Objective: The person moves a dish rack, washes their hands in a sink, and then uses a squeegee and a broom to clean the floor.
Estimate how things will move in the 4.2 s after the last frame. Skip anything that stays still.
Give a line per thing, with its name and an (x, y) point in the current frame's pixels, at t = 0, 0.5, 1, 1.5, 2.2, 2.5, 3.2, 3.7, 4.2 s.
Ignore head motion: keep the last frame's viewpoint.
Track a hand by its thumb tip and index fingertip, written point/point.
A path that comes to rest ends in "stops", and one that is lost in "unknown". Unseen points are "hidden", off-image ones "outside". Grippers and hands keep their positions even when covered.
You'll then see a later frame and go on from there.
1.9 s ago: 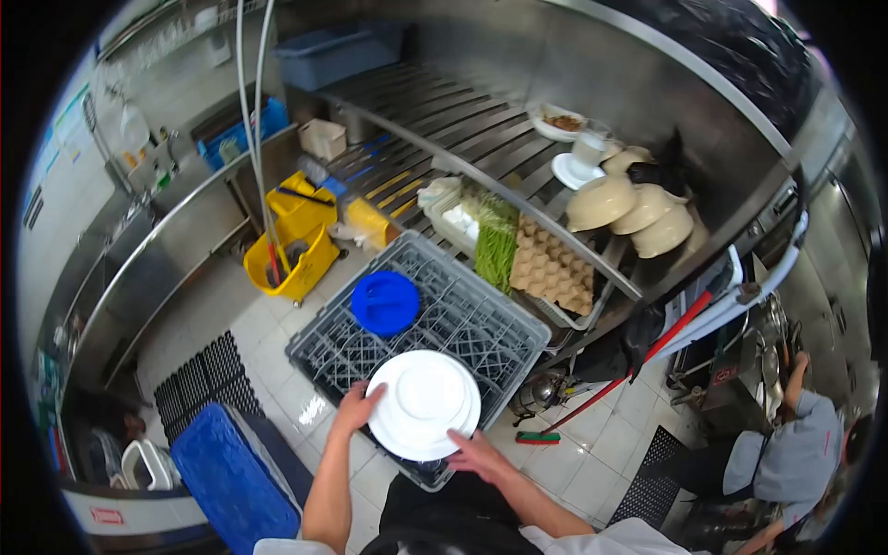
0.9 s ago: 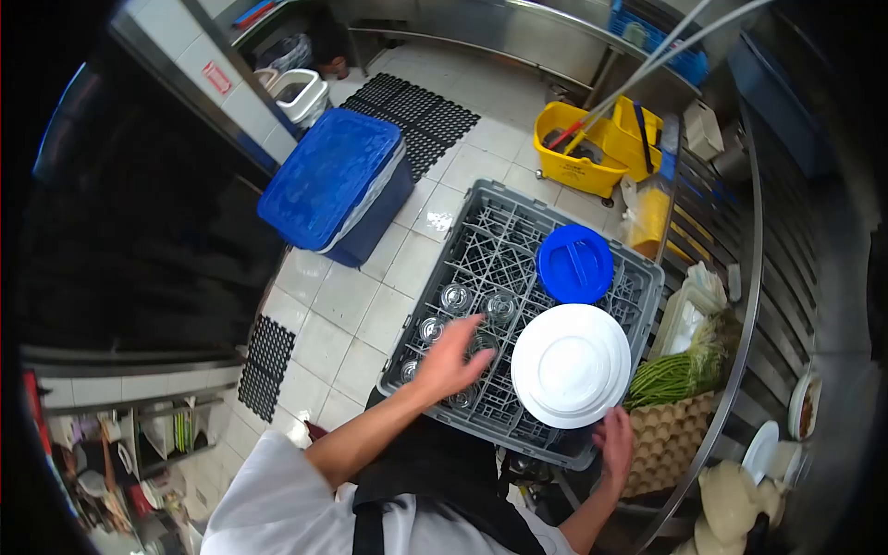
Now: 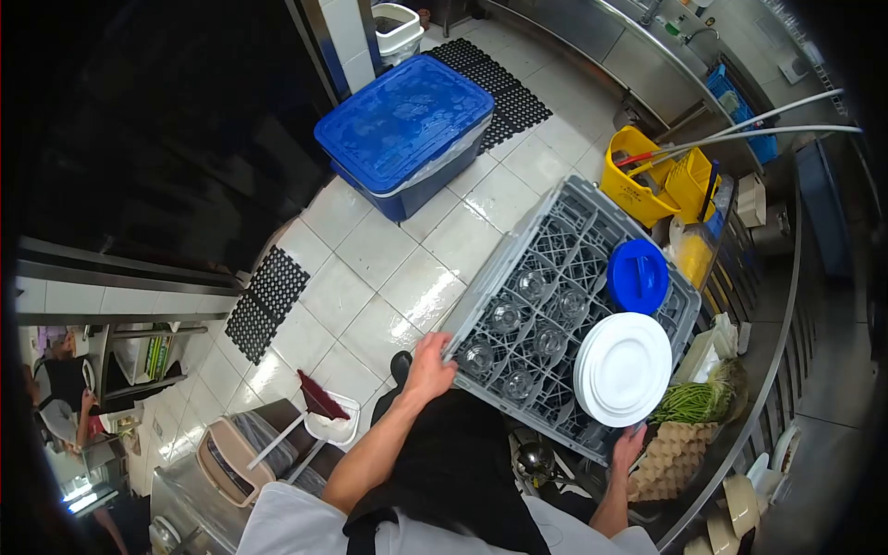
stack of gray dish racks: (569, 319) (563, 305) (531, 260) (515, 231) (506, 205) (506, 200) (473, 228) stops
left hand: (452, 356)/(451, 335) (434, 349)/(435, 326) (420, 276)/(421, 262) (421, 266)/(418, 253) (417, 233)/(412, 221) (421, 253)/(410, 230) (663, 304)/(670, 283) (719, 226)/(723, 216) (677, 132)/(672, 124)
right hand: (632, 421)/(638, 415) (629, 410)/(633, 408) (619, 378)/(629, 373) (613, 350)/(624, 343) (596, 343)/(609, 337) (602, 343)/(618, 336) (642, 361)/(639, 369) (671, 303)/(670, 304) (686, 65)/(682, 60)

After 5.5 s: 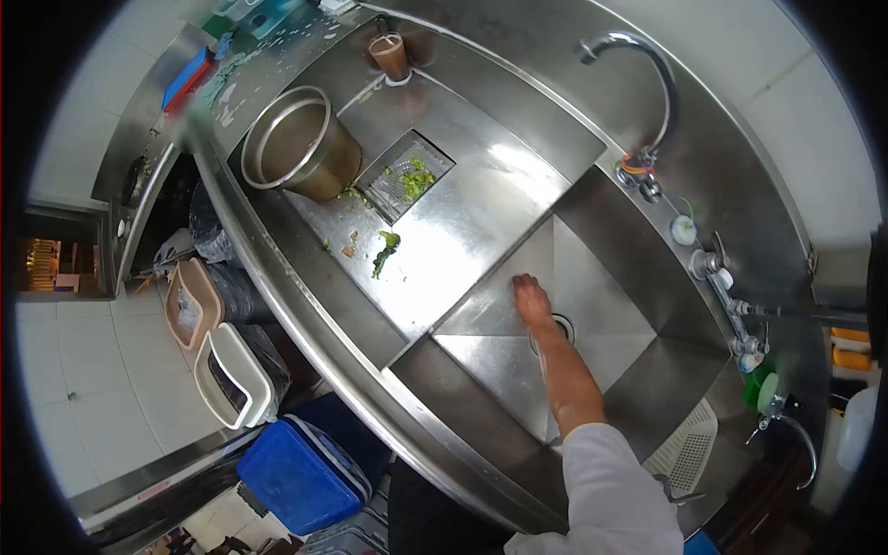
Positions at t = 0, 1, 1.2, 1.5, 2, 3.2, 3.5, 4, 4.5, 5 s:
metal sink drain stopper: hidden (598, 312) (557, 337) stops
chrome gooseneck faucet with rubber bands: (652, 67) (652, 67) (652, 67) (652, 67) (652, 67) (684, 126) (731, 170) (731, 170) (716, 184) (704, 169)
left hand: (362, 552)/(373, 550) (299, 309)/(296, 280) (334, 314)/(338, 298) (345, 310)/(346, 301) (342, 309)/(343, 301) (348, 313)/(358, 298) (354, 292)/(369, 280) (539, 383)/(559, 388) (688, 316)/(689, 310) (536, 461)/(547, 464)
right hand: (521, 287)/(518, 277) (602, 321)/(605, 312) (557, 347)/(578, 339) (554, 331)/(557, 328) (553, 331)/(555, 328) (707, 112)/(712, 126) (705, 299)/(701, 287) (727, 234)/(718, 232) (596, 414)/(598, 406) outside

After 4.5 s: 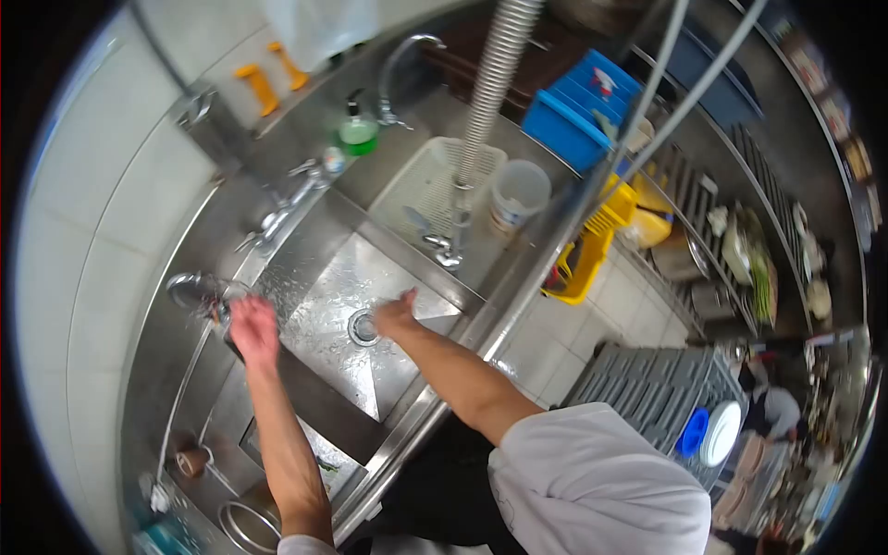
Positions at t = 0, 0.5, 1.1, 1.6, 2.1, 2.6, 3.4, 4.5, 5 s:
left hand: (260, 302)/(255, 305) (398, 366)/(405, 354) (538, 344)/(533, 322) (533, 335)/(520, 319) (474, 396)/(453, 392) (471, 395)/(453, 390) (470, 395)/(448, 390) (464, 396)/(436, 393) (459, 399)/(434, 395)
right hand: (378, 311)/(377, 305) (548, 330)/(551, 318) (565, 466)/(560, 466) (620, 402)/(615, 402) (629, 365)/(625, 366) (614, 360)/(610, 360) (602, 370)/(600, 372) stops

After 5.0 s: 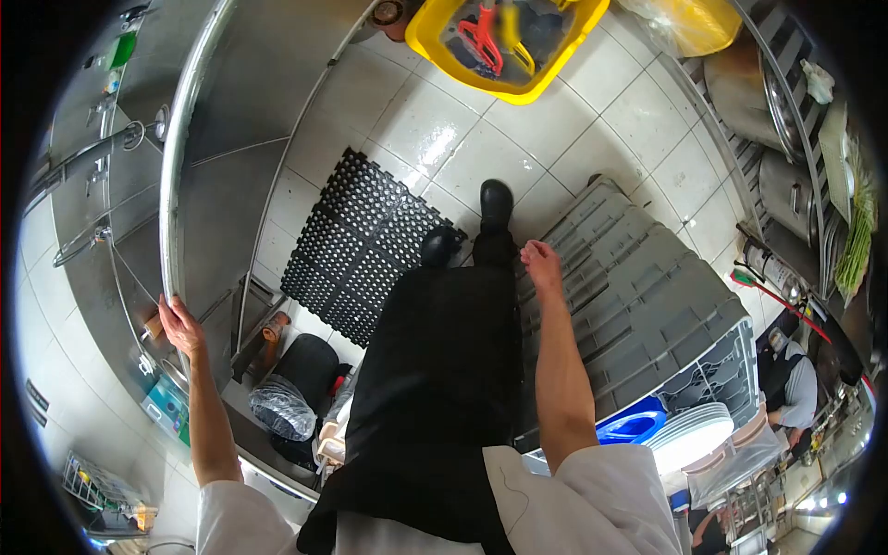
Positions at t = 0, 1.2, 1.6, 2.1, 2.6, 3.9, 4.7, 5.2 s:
left hand: (173, 295)/(162, 290) (172, 294)/(161, 292) (174, 294)/(163, 291) (170, 296)/(162, 293) (308, 245)/(308, 220) (809, 164)/(804, 159) (804, 251)/(803, 243) (797, 367)/(796, 366)
right hand: (528, 240)/(527, 239) (539, 247)/(537, 245) (538, 252)/(536, 250) (547, 251)/(545, 249) (558, 312)/(559, 307) (761, 310)/(753, 307) (773, 408)/(770, 401) (726, 381)/(720, 379)

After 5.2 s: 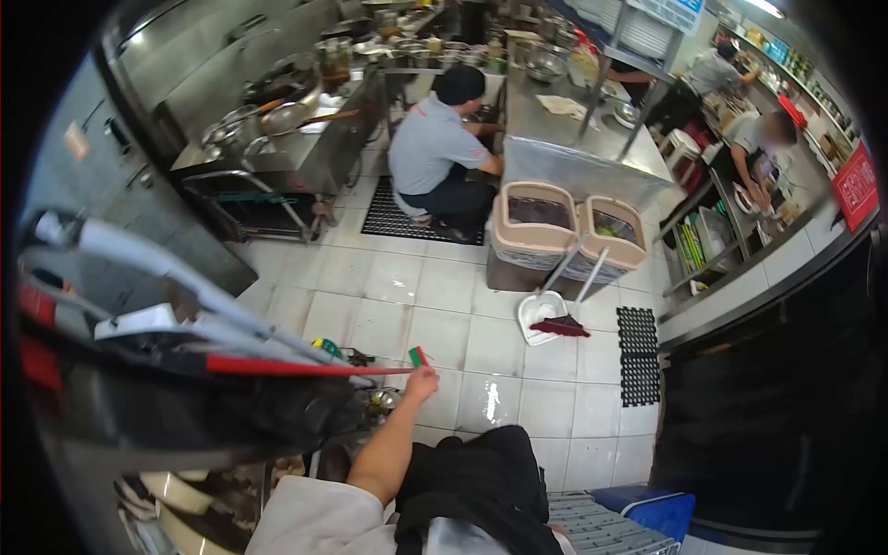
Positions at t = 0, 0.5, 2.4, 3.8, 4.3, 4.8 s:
maroon broom with white handle: (561, 326) (561, 326) (472, 397) outside outside outside
left hand: (435, 372)/(435, 372) (419, 423)/(415, 421) (550, 478)/(550, 478) outside outside outside
right hand: (540, 528)/(542, 527) (579, 360)/(579, 363) (500, 361)/(505, 355) outside outside outside

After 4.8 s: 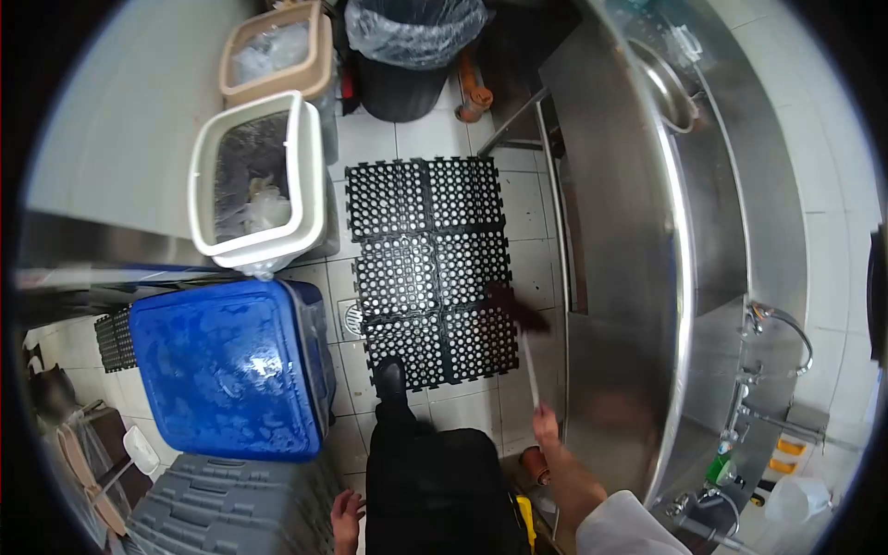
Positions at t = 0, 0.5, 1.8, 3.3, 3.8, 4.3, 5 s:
maroon broom with white handle: (516, 308) (522, 180) (536, 454) (545, 462) (513, 494) (435, 532) outside
left hand: (354, 494)/(352, 490) (364, 486)/(367, 487) (407, 479)/(404, 473) outside outside outside outside
right hand: (537, 404)/(537, 402) (539, 256)/(542, 249) (538, 435)/(540, 427) (529, 460)/(530, 459) (439, 496)/(448, 494) (392, 529)/(387, 529) (453, 552)/(444, 546)

